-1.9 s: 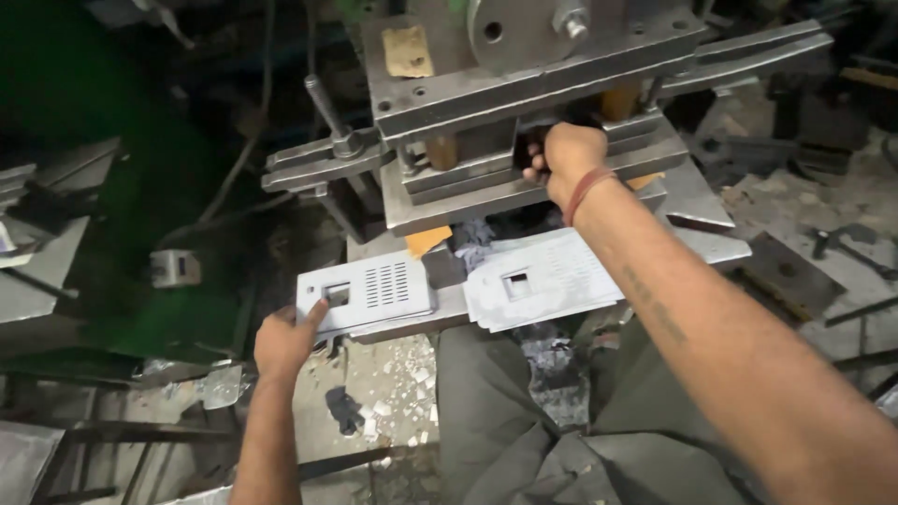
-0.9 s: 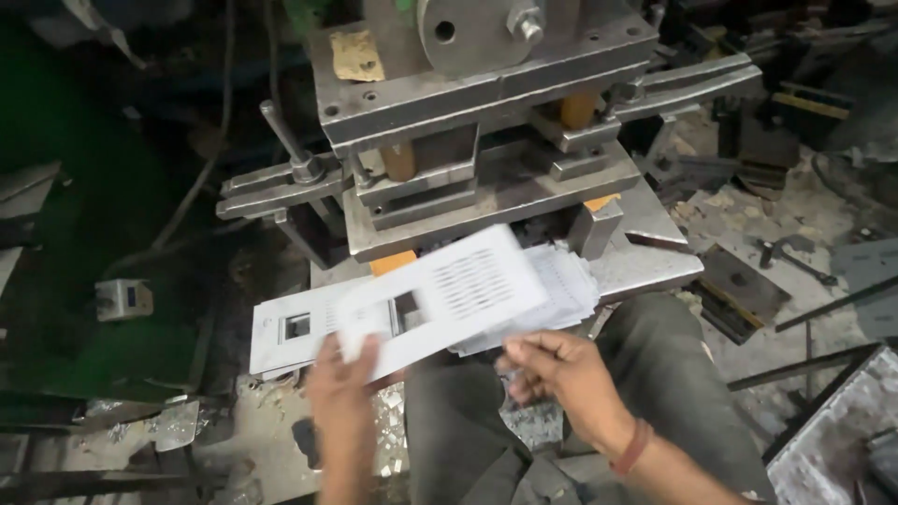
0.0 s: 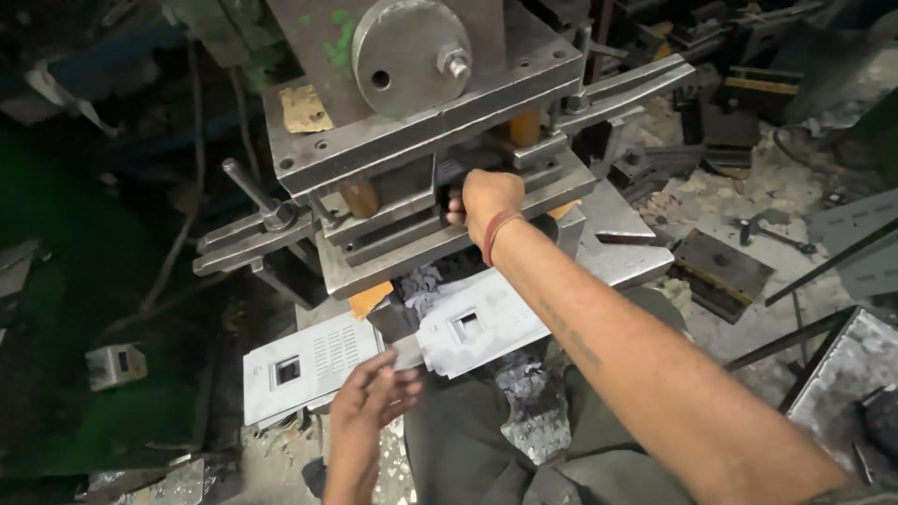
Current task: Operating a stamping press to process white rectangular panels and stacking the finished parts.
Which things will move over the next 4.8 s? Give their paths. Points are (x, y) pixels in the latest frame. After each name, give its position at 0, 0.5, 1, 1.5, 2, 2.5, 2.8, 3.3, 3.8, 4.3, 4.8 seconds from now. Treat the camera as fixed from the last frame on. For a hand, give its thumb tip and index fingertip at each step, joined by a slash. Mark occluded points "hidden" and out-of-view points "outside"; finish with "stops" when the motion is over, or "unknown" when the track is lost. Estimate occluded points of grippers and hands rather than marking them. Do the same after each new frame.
white slotted panel: (460, 168) (462, 195) (464, 225) (488, 320) (488, 320) (488, 320) (488, 320) (488, 320) hidden hidden hidden
white slotted panel: (313, 365) (319, 351) (269, 384) (466, 295) (477, 164) (463, 169) (460, 185) (455, 214) (492, 316) stops
white slotted panel: hidden hidden hidden (317, 363) (317, 363) (317, 363) (317, 363) (258, 391) (449, 315) (471, 168) (464, 162)
left hand: (384, 373)/(394, 353) (278, 373)/(256, 394) (198, 405)/(189, 403) (404, 333)/(401, 321) (420, 283)/(425, 268) (358, 388)/(356, 368) (269, 378)/(234, 384) (182, 419)/(188, 415) (383, 358)/(384, 343) (403, 268)/(418, 260) (310, 377)/(303, 359)
right hand: (477, 186)/(459, 186) (479, 184)/(462, 181) (506, 234)/(502, 240) (516, 332)/(504, 327) (487, 188)/(477, 184) (477, 186)/(459, 186) (481, 184)/(463, 188) (492, 217)/(479, 224) (517, 344)/(506, 347) (481, 191)/(468, 189) (481, 185)/(463, 185)

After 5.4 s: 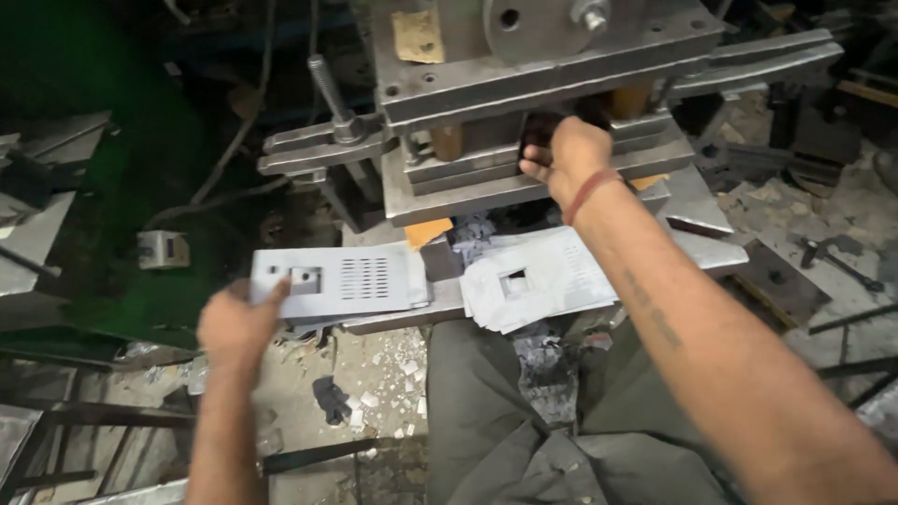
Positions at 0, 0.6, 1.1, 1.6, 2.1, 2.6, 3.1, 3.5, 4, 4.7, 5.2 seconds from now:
white slotted panel: (544, 181) (548, 275) (548, 275) (548, 275) (548, 275) (548, 275) hidden hidden hidden hidden hidden
white slotted panel: (333, 281) (407, 282) (556, 146) (553, 112) (545, 123) (567, 134) (554, 277) stops
white slotted panel: hidden hidden (359, 284) (359, 284) (357, 282) (333, 286) (277, 319) (541, 208) (542, 114) (544, 110) (547, 181)
left hand: (287, 287)/(260, 293) (323, 322)/(326, 306) (463, 190)/(480, 195) (389, 307)/(394, 290) (310, 294)/(292, 303) (279, 300)/(252, 310) (215, 342)/(207, 334) (460, 232)/(450, 231) (459, 277)/(467, 266) (326, 317)/(325, 308) (293, 296)/(275, 293)
right hand: (569, 132)/(549, 134) (586, 301)/(573, 315) (576, 163)/(560, 162) (560, 128)/(537, 136) (559, 135)/(537, 137) (567, 145)/(551, 143) (548, 342)/(542, 355) (576, 237)/(561, 244) (558, 133)/(546, 125) (553, 135)/(534, 130) (564, 133)/(549, 137)

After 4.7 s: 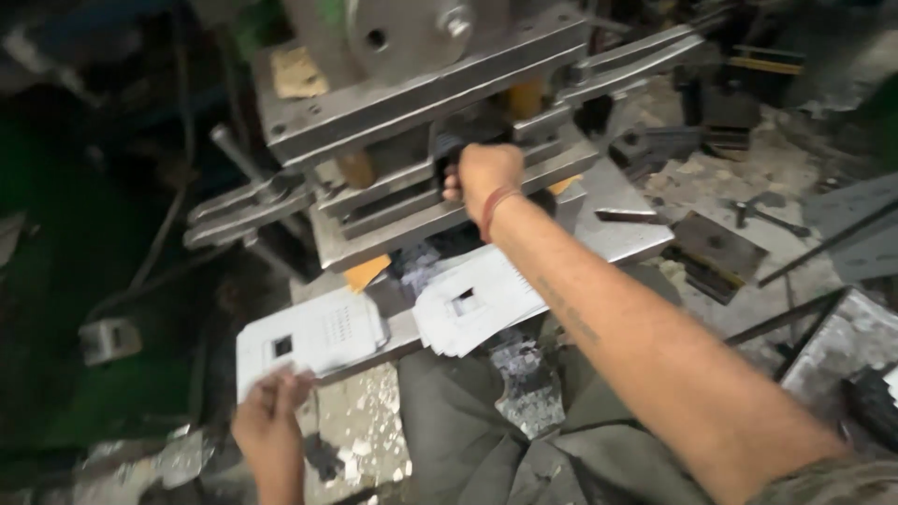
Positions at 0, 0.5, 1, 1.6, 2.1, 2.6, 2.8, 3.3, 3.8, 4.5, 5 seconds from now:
white slotted panel: (463, 137) (480, 203) (497, 268) (482, 297) (482, 297) (482, 297) (482, 297) (482, 297) hidden hidden hidden
white slotted panel: (309, 339) (323, 337) (223, 399) (471, 203) (461, 160) (464, 136) (471, 136) (482, 198) (493, 261) (486, 295) (486, 295)
white slotted panel: hidden hidden (311, 340) (311, 340) (311, 340) (311, 340) (311, 340) (311, 335) (207, 372) (476, 161) (459, 139)
left hand: (292, 380)/(291, 370) (261, 363)/(242, 363) (148, 445)/(151, 435) (409, 237)/(420, 235) (416, 332)/(427, 316) (409, 368)/(418, 351) (386, 375)/(393, 355) (274, 354)/(259, 370) (142, 421)/(139, 423) (414, 234)/(423, 225) (392, 358)/(400, 338)
right hand: (476, 159)/(458, 158) (487, 154)/(475, 160) (536, 294)/(528, 304) (517, 219)/(506, 218) (480, 176)/(474, 177) (478, 155)/(464, 149) (475, 158)/(455, 157) (479, 154)/(468, 158) (535, 279)/(533, 293) (492, 177)/(476, 181) (474, 156)/(454, 157)

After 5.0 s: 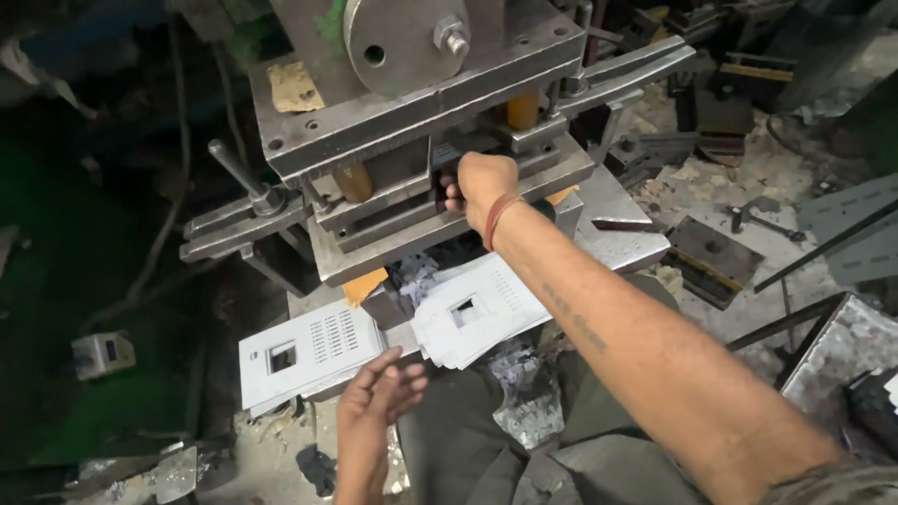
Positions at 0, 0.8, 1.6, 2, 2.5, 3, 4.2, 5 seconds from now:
white slotted panel: (456, 151) hidden (488, 303) stops
white slotted panel: (309, 349) (302, 353) (298, 365) (296, 371) (297, 382) (415, 347) (455, 179) (464, 153)
left hand: (390, 371)/(398, 350) (255, 376)/(237, 388) (261, 399)/(249, 404) (257, 436)/(228, 407) (257, 466)/(224, 454) (374, 438)/(353, 416) (428, 365)/(432, 342) (422, 408)/(424, 384)
right hand: (471, 169)/(451, 170) (471, 161)/(460, 173) (528, 362)/(518, 372) (533, 374)/(524, 381) (531, 376)/(521, 384) (517, 399)/(481, 358) (483, 196)/(476, 197) (474, 174)/(457, 173)

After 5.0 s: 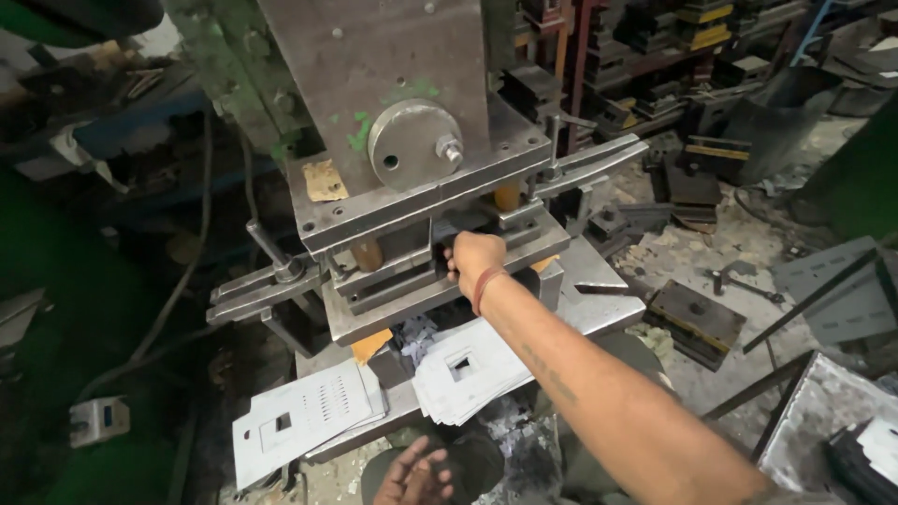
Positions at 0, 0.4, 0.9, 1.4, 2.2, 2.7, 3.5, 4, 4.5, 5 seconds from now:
white slotted panel: (457, 229) (461, 260) (467, 308) (473, 361) (473, 361) (473, 361) (473, 361) (473, 361) hidden hidden
white slotted panel: (305, 418) (305, 418) (278, 441) (268, 498) (454, 265) (453, 225) (423, 240) (430, 273) (472, 345) (472, 345)
white slotted panel: hidden hidden (316, 393) (316, 393) (316, 393) (316, 393) (304, 408) (267, 421) (432, 352) (456, 232)
left hand: (421, 467)/(424, 443) (303, 483)/(299, 465) outside outside (417, 304)/(415, 299) (408, 390)/(415, 371) (261, 432)/(223, 441) (202, 451)/(191, 454) (385, 392)/(384, 383) (411, 327)/(417, 320)
right hand: (466, 245)/(451, 244) (463, 252)/(450, 252) (465, 247)/(449, 243) (516, 371)/(520, 390) (493, 272)/(489, 280) (466, 243)/(453, 237) (457, 250)/(442, 245) (485, 284)/(476, 290) (493, 389)/(482, 387) (475, 252)/(467, 250)

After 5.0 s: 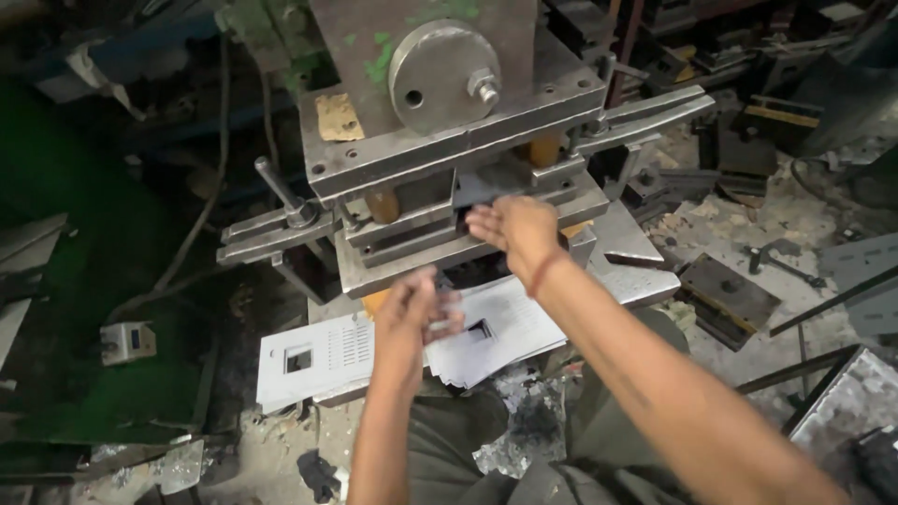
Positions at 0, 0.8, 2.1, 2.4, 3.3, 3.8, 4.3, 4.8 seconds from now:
white slotted panel: (484, 182) hidden (485, 334) (485, 334) (485, 334) (485, 334) hidden hidden
white slotted panel: (320, 355) (320, 355) (481, 240) (476, 181) (487, 229) (499, 274) (493, 341) (493, 341)
white slotted panel: hidden hidden (319, 361) (319, 361) (315, 358) (244, 392) (488, 272) (481, 176)
left hand: (425, 282)/(431, 275) (283, 370)/(271, 355) (421, 269)/(424, 267) (439, 309)/(441, 292) (270, 379)/(252, 399) (175, 442)/(174, 440) (427, 310)/(421, 300) (414, 341)/(423, 322)
right hand: (499, 207)/(490, 204) (485, 199)/(474, 198) (520, 255)/(512, 256) (490, 197)/(474, 194) (482, 194)/(467, 191) (545, 305)/(532, 309) (525, 306)/(512, 304) (497, 195)/(481, 188)

